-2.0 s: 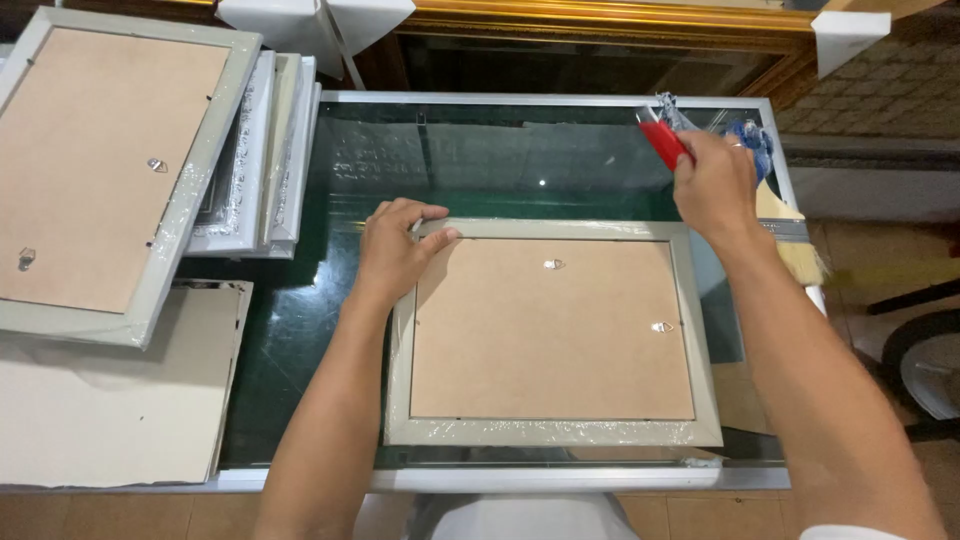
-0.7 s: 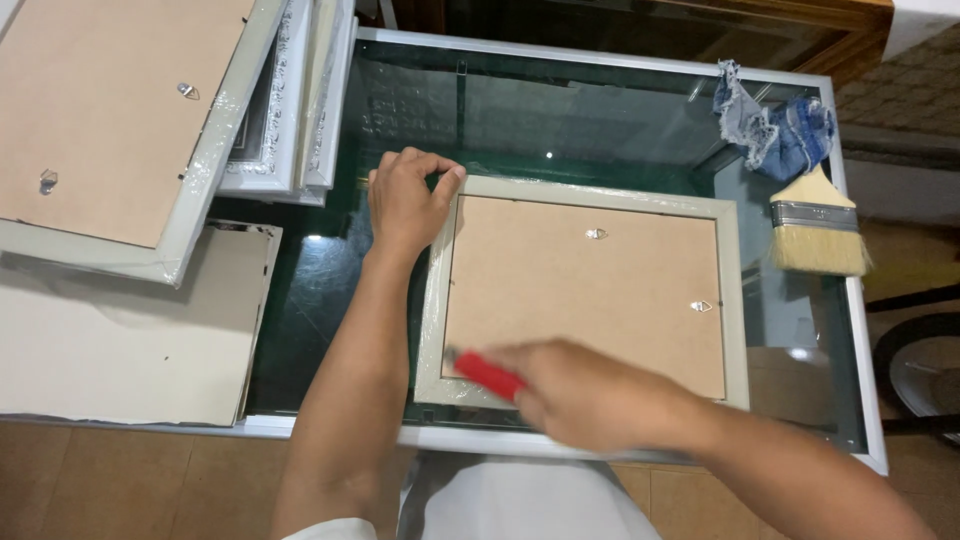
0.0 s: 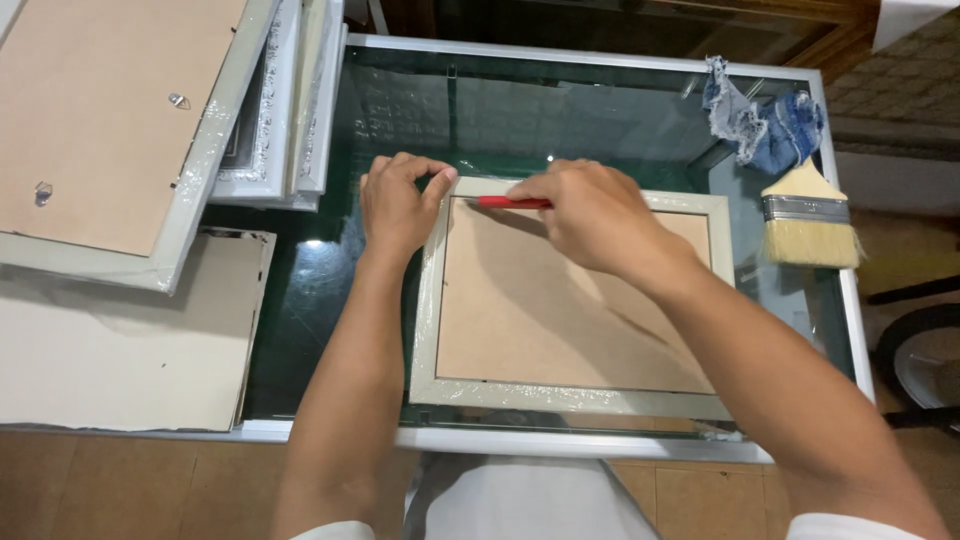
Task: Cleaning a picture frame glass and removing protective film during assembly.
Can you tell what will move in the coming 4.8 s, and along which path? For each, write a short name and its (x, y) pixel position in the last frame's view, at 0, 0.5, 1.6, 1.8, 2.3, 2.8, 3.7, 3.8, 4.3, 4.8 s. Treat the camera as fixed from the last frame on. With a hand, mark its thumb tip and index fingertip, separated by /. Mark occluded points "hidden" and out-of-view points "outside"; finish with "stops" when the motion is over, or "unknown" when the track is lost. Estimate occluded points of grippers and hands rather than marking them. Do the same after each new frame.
red utility knife: (518, 202) (769, 223) (768, 418) (667, 314) (483, 222) (461, 381) (747, 363) (666, 290) (515, 193) (772, 217)
right hand: (551, 215)/(517, 203) (818, 234)/(779, 223) (727, 366)/(718, 368) (689, 347)/(668, 298) (495, 256)/(485, 214) (500, 427)/(483, 401) (810, 363)/(742, 355) (748, 295)/(698, 278) (555, 198)/(517, 199) (831, 227)/(790, 217)

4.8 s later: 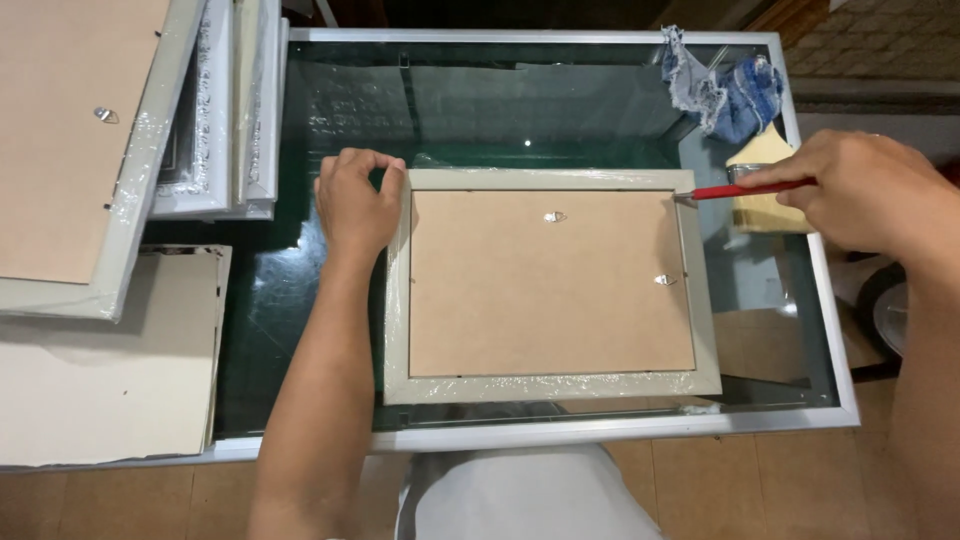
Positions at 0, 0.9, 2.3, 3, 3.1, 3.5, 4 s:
red utility knife: (741, 189) (452, 218) (746, 348) (460, 176) (500, 175) (721, 177) (715, 231)
right hand: (798, 194)/(758, 187) (464, 231)/(447, 218) (803, 346)/(750, 352) (497, 180)/(467, 183) (544, 181)/(518, 187) (765, 183)/(738, 171) (742, 251)/(732, 238)

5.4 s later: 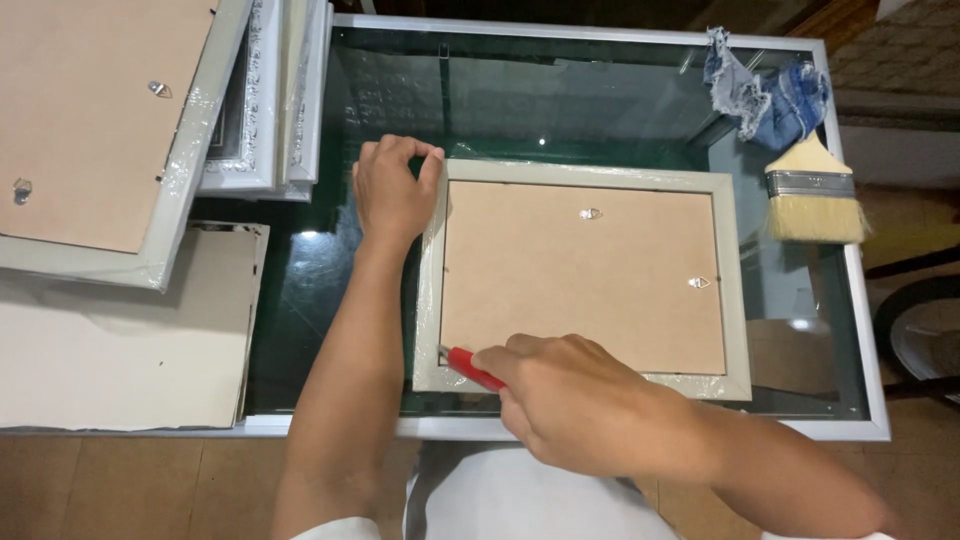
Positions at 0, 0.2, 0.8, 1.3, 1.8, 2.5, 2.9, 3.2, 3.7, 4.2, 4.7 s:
red utility knife: (477, 370) (521, 356) (743, 336) (520, 179) (815, 189) (815, 351) (622, 275) (483, 215) (712, 263) (817, 274) (818, 263)
left hand: (434, 157)/(433, 164) (436, 157)/(435, 164) (433, 156)/(432, 164) (436, 159)/(430, 164) (430, 156)/(425, 164) (434, 153)/(431, 164) (438, 156)/(432, 160) (436, 156)/(433, 162) (433, 156)/(432, 163) (443, 161)/(443, 156) (504, 198)/(507, 189)
right hand: (514, 401)/(489, 379) (565, 358)/(509, 358) (819, 330)/(736, 328) (531, 182)/(507, 186) (821, 196)/(785, 186) (809, 370)/(784, 356) (590, 271)/(565, 249) (506, 229)/(478, 201) (715, 312)/(698, 263) (772, 310)/(780, 284) (652, 200)/(655, 191)

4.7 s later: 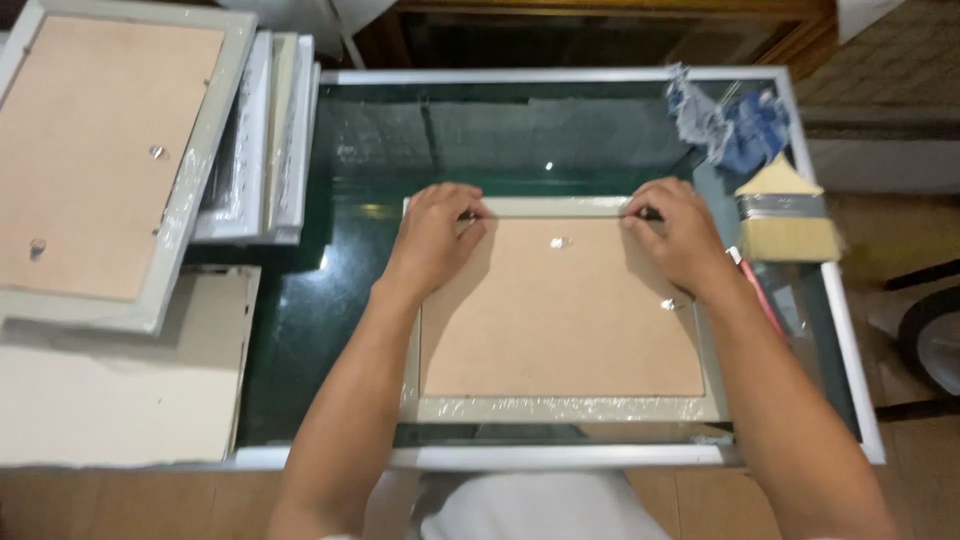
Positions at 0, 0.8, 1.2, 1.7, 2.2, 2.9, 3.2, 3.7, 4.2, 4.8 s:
left hand: (482, 230)/(484, 221) (482, 220)/(486, 214) (423, 302)/(426, 279) (424, 300)/(423, 291) (478, 405)/(482, 401) (432, 358)/(437, 360) (411, 310)/(407, 313) (412, 303)/(415, 307) (456, 213)/(460, 204) (462, 217)/(465, 207)
right hand: (627, 225)/(629, 216) (629, 218)/(635, 212) (685, 293)/(695, 284) (685, 297)/(693, 291) (643, 407)/(641, 401) (680, 366)/(668, 362) (684, 300)/(697, 309) (695, 296)/(695, 301) (632, 218)/(639, 216) (633, 213)/(632, 220)

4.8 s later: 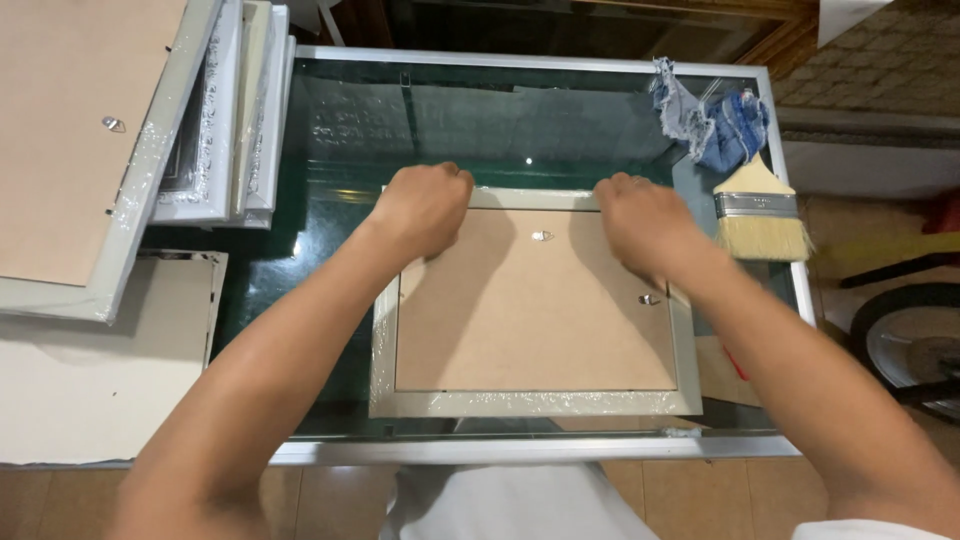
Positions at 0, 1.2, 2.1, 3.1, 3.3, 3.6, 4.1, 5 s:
brown backing board: (535, 299) (535, 299) (543, 294) (566, 296) (580, 198) (553, 69) (519, 118) (519, 126)
left hand: (445, 207)/(449, 197) (396, 299)/(386, 274) (378, 271)/(391, 265) (419, 322)/(412, 296) (369, 194)/(360, 174) (387, 100)/(386, 82) (421, 124)/(396, 101) (540, 208)/(528, 187)
right hand: (620, 208)/(619, 215) (564, 242)/(566, 244) (575, 227)/(578, 241) (706, 333)/(712, 318) (826, 227)/(853, 203) (679, 113)/(689, 93) (615, 135)/(627, 106) (603, 460)/(552, 423)

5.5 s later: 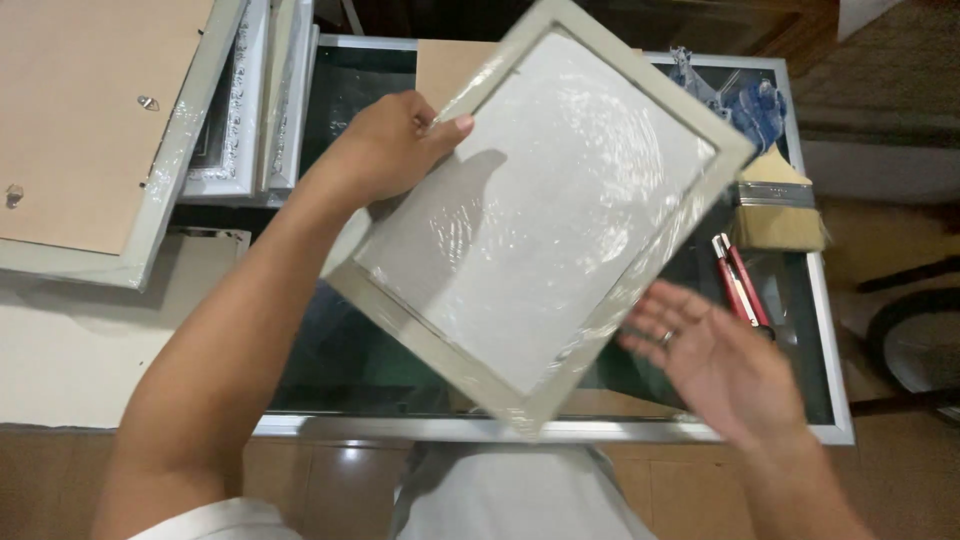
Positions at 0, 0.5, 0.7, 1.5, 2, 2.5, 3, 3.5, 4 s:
pale gray picture frame: (537, 213) (550, 290) (535, 296) stops
clear protective film: (537, 213) (551, 287) (534, 295) (529, 295) (542, 250) (538, 121) (534, 134) stops
white paper sheet: (537, 216) (551, 290) (534, 296) (530, 295) (530, 295) (530, 295) (530, 295) (530, 295) (513, 299)
left hand: (466, 125)/(431, 135) (500, 444)/(528, 398) (508, 460)/(532, 421) (430, 365)/(436, 339) (454, 246)/(447, 241) (461, 187)/(420, 123) (456, 186)/(415, 123) (454, 181)/(417, 125) (461, 348)/(431, 257)
right hand: (709, 315)/(649, 289) (582, 182)/(561, 168) (545, 196)/(530, 190) (629, 335)/(627, 313) (655, 244)/(647, 243) (615, 211)/(634, 159) (599, 208)/(636, 162) (609, 205)/(645, 155) (595, 329)/(606, 289)

